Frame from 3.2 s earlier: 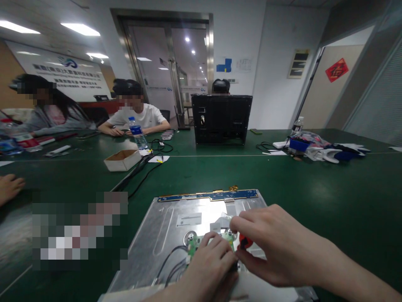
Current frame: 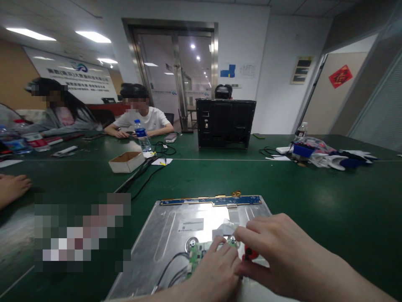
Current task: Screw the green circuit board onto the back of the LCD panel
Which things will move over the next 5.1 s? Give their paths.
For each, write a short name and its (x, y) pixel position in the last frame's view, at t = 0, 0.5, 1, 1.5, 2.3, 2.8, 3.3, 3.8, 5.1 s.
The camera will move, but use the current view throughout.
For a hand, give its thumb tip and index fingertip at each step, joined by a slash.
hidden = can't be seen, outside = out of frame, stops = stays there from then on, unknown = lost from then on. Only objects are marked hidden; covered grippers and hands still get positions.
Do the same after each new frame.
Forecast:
right hand: (242, 263)/(243, 254) (244, 258)/(240, 251) (250, 258)/(243, 256) (252, 258)/(245, 255) (252, 259)/(245, 257) (251, 256)/(245, 253) (247, 257)/(243, 249) (250, 254)/(243, 252) (251, 257)/(244, 253)

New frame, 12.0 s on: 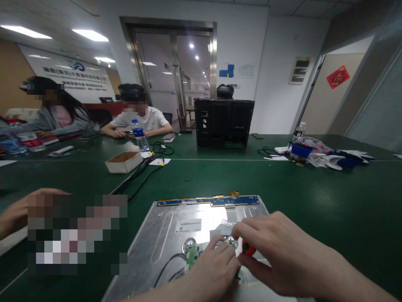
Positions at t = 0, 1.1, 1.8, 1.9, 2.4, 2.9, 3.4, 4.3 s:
right hand: (246, 255)/(239, 250) (246, 256)/(239, 252) (245, 253)/(241, 251) (246, 253)/(242, 251) (247, 254)/(243, 253) (249, 256)/(242, 255) (251, 262)/(241, 259) (250, 257)/(246, 257)

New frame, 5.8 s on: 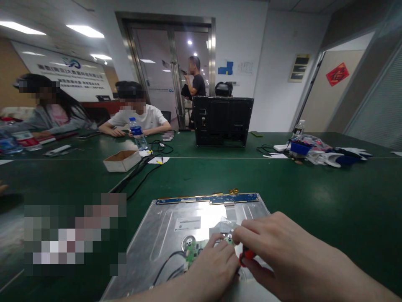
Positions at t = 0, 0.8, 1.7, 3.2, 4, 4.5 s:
left hand: (241, 274)/(240, 262) (239, 278)/(239, 266) (242, 283)/(242, 263) (240, 276)/(240, 261) stops
right hand: (253, 257)/(244, 258) (251, 255)/(246, 255) (250, 257)/(243, 258) (250, 258)/(245, 261) (247, 262)/(239, 258) (249, 258)/(242, 259)

